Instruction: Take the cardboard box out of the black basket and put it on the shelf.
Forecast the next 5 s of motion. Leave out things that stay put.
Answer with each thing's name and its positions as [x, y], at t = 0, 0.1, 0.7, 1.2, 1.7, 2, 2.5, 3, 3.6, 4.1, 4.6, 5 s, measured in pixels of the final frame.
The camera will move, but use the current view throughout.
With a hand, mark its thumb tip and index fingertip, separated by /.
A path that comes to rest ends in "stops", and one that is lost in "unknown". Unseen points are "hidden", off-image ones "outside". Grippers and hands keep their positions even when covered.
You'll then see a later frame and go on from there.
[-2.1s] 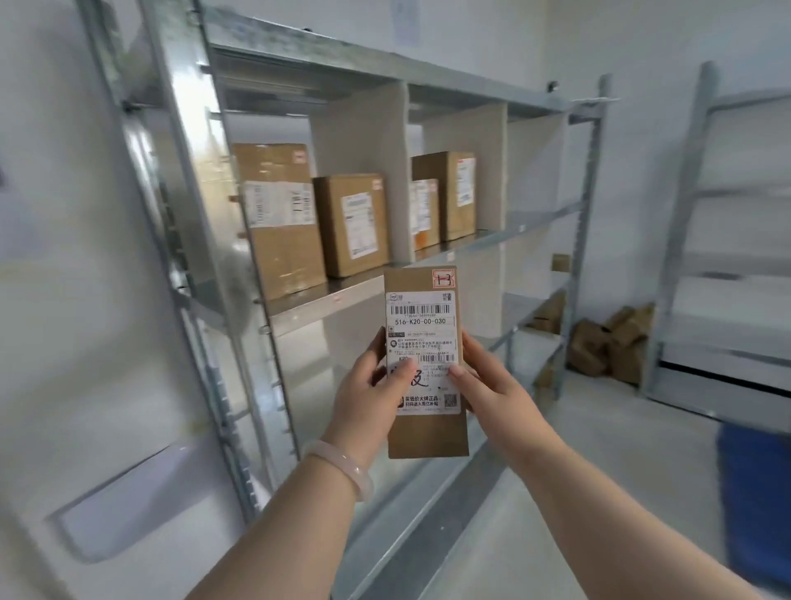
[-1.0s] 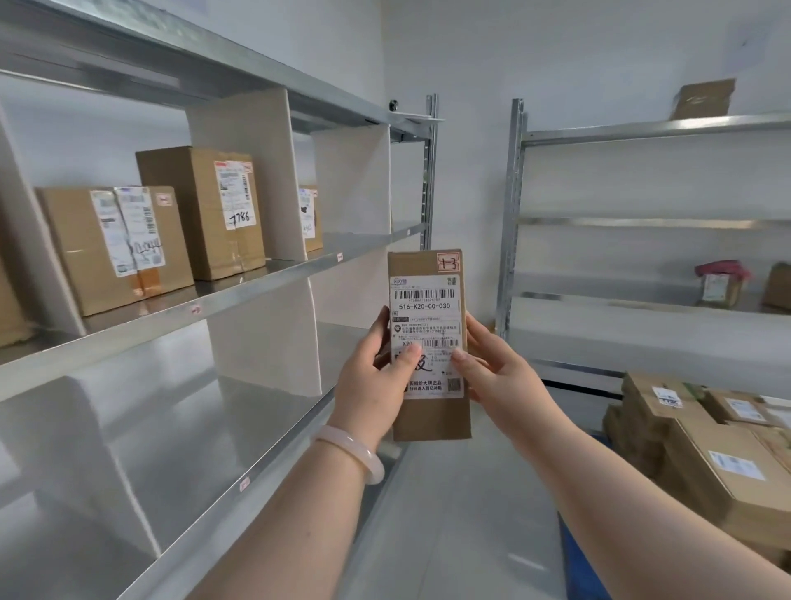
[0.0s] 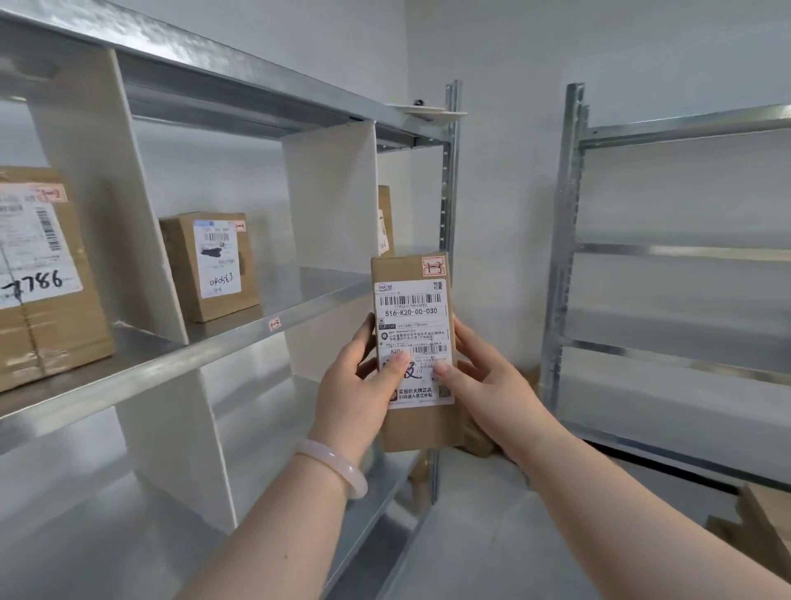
tall narrow cardboard box with white label: [415, 353] [409, 335] [343, 250] [309, 252] [289, 248] [284, 248] [283, 246] [283, 246] hidden hidden hidden hidden
left hand: [406, 351]/[386, 311] [401, 336]/[382, 298] [339, 259]/[317, 223] [312, 259]/[290, 226] [296, 259]/[275, 227] [293, 256]/[269, 229] [309, 258]/[282, 235] [212, 342]/[178, 321] unknown
right hand: [433, 359]/[448, 307] [428, 340]/[439, 293] [356, 257]/[359, 227] [323, 256]/[319, 232] [306, 255]/[300, 230] [303, 256]/[295, 230] [317, 264]/[318, 232] [257, 344]/[219, 310] unknown

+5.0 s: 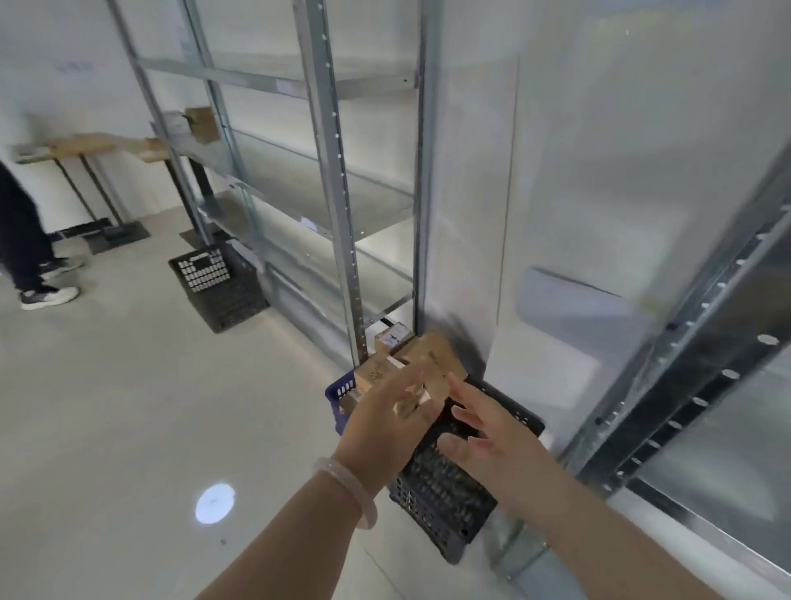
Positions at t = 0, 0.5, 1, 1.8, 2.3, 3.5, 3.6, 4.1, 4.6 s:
small cardboard box with orange tape: hidden hidden [497, 425] [497, 425] [493, 430] [445, 249] [441, 226] [529, 204] hidden
left hand: [434, 399]/[431, 361] [468, 333]/[462, 309] [475, 327]/[478, 315] [486, 408]/[487, 401] [483, 422]/[481, 412] [434, 233]/[451, 233] [433, 210]/[449, 211] [509, 166]/[549, 153] unknown
right hand: [434, 435]/[447, 373] [458, 358]/[472, 330] [483, 349]/[505, 342] [502, 420]/[514, 434] [500, 434]/[505, 444] [435, 267]/[481, 253] [439, 240]/[475, 223] [552, 238]/[639, 177] unknown

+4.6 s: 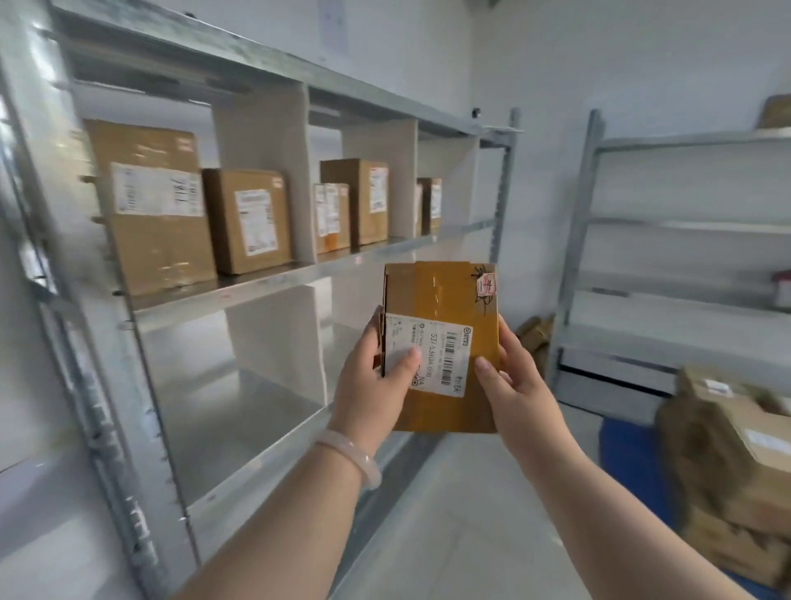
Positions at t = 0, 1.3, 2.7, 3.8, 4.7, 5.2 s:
small cardboard box with orange tape: [440, 346] [547, 268] [553, 227] [491, 203] [480, 202] [496, 198]
left hand: [418, 340]/[405, 312] [535, 266]/[525, 248] [548, 227]/[542, 216] [486, 209]/[478, 198] [474, 208]/[468, 199] [489, 205]/[484, 195]
right hand: [479, 356]/[493, 315] [560, 272]/[576, 255] [562, 227]/[568, 219] [496, 204]/[492, 199] [482, 205]/[478, 200] [496, 203]/[495, 191]

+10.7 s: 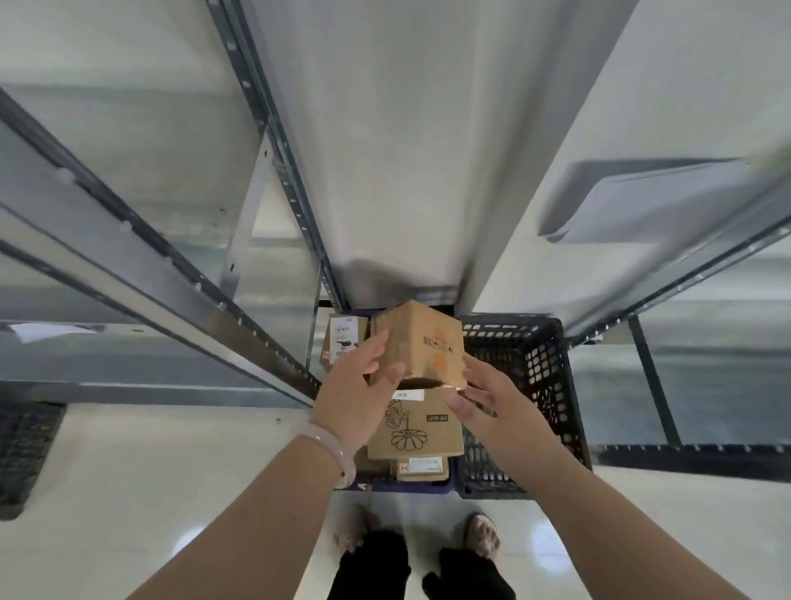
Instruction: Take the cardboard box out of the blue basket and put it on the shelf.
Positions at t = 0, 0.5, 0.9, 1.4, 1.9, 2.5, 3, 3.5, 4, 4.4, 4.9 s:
cardboard box with flower drawing: [417, 424] [417, 424] [421, 432] [512, 281] [637, 94] outside outside hidden hidden hidden hidden
left hand: [401, 362]/[387, 324] [391, 402]/[368, 373] [393, 423]/[383, 413] [427, 222]/[414, 255] outside outside unknown
right hand: [446, 393]/[457, 349] [446, 418]/[462, 401] [454, 433]/[464, 422] [631, 258]/[606, 281] outside/[751, 74] outside/[702, 59] outside unknown

